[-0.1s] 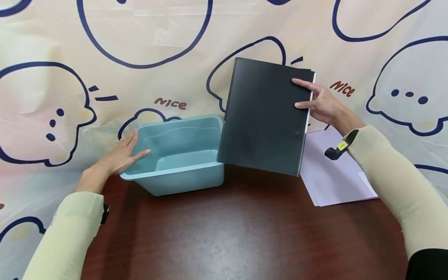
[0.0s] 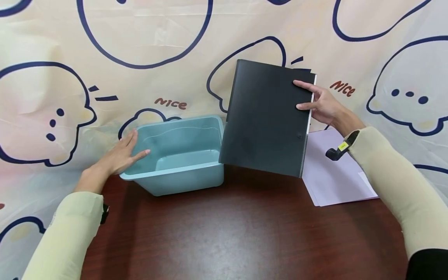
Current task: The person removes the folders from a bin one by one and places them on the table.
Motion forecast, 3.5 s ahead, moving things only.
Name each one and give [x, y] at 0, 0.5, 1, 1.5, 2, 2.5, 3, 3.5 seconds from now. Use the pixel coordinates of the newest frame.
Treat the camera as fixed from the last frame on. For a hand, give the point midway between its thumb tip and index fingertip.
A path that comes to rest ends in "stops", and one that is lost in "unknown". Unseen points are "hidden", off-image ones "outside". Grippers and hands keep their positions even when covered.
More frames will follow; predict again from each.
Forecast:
black folder: [267, 118] [276, 138] [271, 157] [266, 162] [266, 165] [265, 168] [266, 170] [266, 173]
right hand: [289, 95] [290, 111] [280, 130] [274, 137] [271, 141] [270, 144] [271, 146] [271, 149]

